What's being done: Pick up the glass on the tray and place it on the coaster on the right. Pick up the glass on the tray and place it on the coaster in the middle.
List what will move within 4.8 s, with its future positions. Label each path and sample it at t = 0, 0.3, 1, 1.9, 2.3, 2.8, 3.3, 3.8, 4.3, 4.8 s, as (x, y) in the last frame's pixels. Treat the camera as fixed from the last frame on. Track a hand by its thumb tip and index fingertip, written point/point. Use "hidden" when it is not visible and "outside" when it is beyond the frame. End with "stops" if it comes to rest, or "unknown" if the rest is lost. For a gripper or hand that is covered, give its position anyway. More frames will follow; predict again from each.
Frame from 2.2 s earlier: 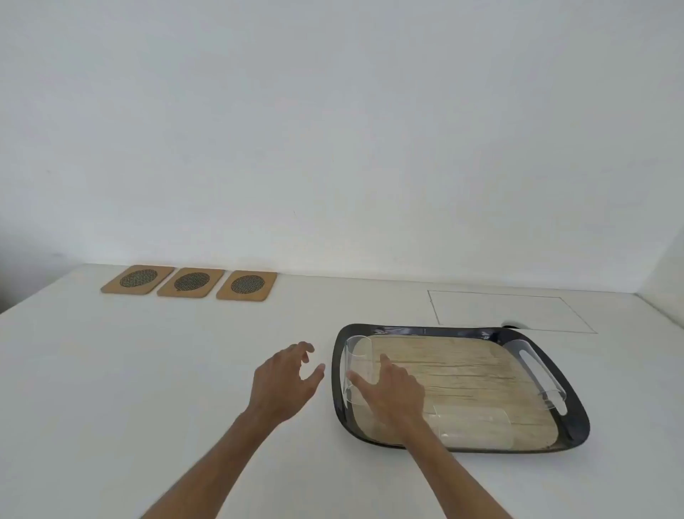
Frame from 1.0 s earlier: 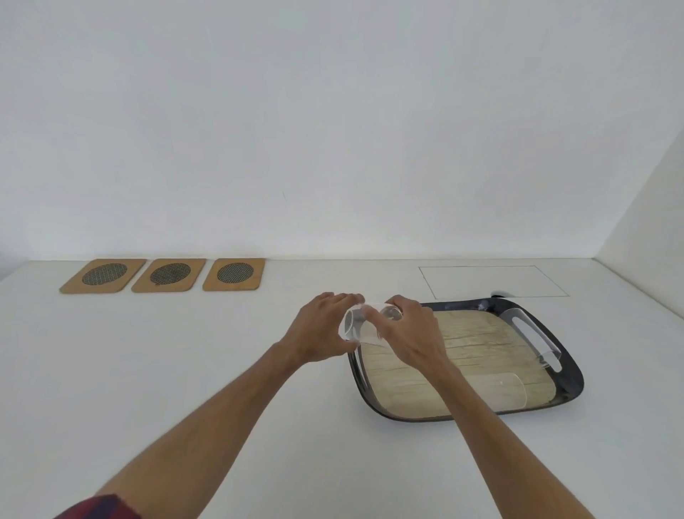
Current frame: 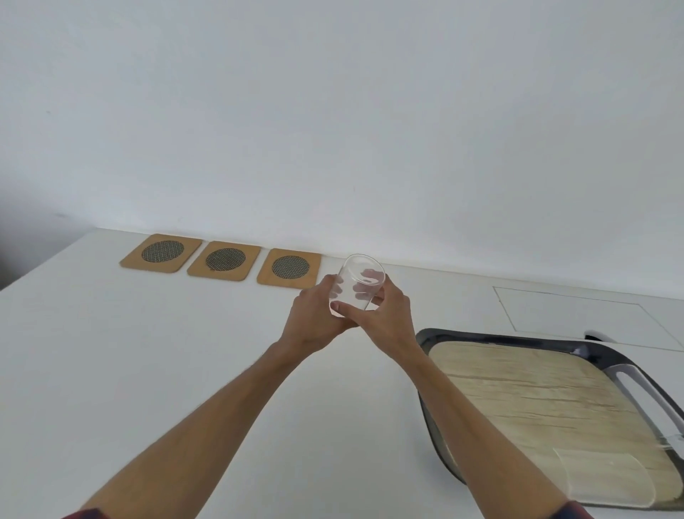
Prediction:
clear drinking glass: (357, 285) (324, 279) (302, 255) (291, 248) stops
clear drinking glass: (604, 477) (604, 477) (604, 477) (604, 477) (604, 477) (604, 477) (604, 477) (600, 476) (604, 451) (585, 397)
left hand: (365, 319)/(343, 283) (328, 303)/(307, 271) (274, 323)/(263, 296) (274, 324)/(263, 296) (276, 325)/(265, 311) (348, 358)/(340, 346) (504, 408)/(486, 379) (610, 508)/(566, 437) (610, 493)/(570, 435) (597, 455)/(578, 395)
right hand: (333, 306)/(360, 275) (302, 292)/(328, 267) (287, 263)/(308, 245) (275, 259)/(303, 241) (294, 256)/(306, 262) (376, 315)/(381, 315) (534, 396)/(531, 385) (619, 495)/(588, 453) (622, 477)/(611, 403) (581, 419)/(592, 345)

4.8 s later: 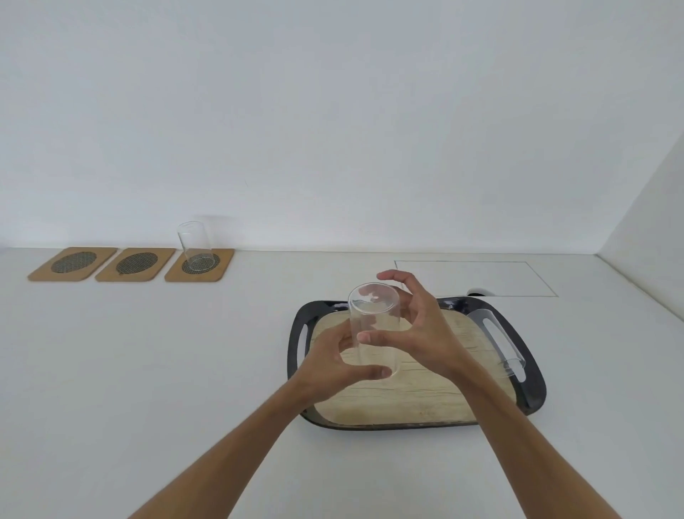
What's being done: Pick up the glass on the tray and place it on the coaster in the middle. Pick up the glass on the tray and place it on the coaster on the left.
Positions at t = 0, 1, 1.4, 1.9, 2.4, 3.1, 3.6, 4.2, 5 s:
clear drinking glass: (375, 326) (211, 284) (153, 271) (123, 261) (126, 254) (127, 244) stops
left hand: (388, 373)/(381, 328) (232, 315)/(218, 277) (173, 299)/(164, 268) (133, 310)/(116, 283) (108, 319)/(109, 297) (111, 319)/(107, 295) (111, 318)/(108, 296) (109, 321)/(104, 318) (254, 350)/(248, 346)
right hand: (362, 343)/(377, 282) (195, 305)/(224, 267) (132, 296)/(165, 257) (106, 276)/(135, 247) (111, 267)/(135, 247) (113, 252)/(136, 235) (108, 255)/(141, 233) (136, 276)/(145, 272) (344, 321)/(347, 316)

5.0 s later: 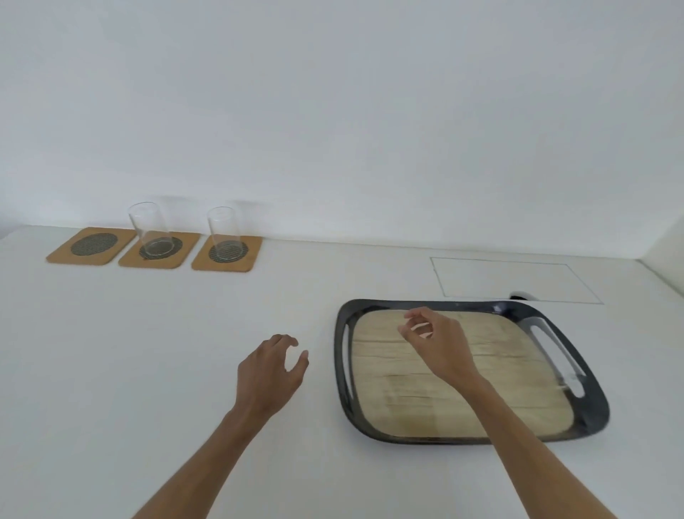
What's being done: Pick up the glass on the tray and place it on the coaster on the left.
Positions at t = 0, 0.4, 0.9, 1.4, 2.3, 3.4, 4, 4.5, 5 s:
clear drinking glass: (550, 352) (550, 352) (551, 349) (525, 346) (491, 310) (284, 267) (174, 258) (127, 239) (92, 231)
left hand: (304, 354)/(296, 348) (384, 366)/(375, 359) (444, 368)/(431, 358) (493, 375)/(486, 324) (492, 348)/(469, 298) (296, 309)/(283, 273) (173, 303)/(159, 279) (79, 312)/(67, 296) (75, 314)/(61, 293)
right hand: (400, 327)/(402, 322) (527, 357)/(552, 336) (537, 372)/(564, 346) (516, 362)/(533, 342) (477, 324)/(512, 285) (256, 295)/(287, 257) (148, 275)/(184, 239) (102, 253)/(133, 227) (75, 245)/(106, 230)

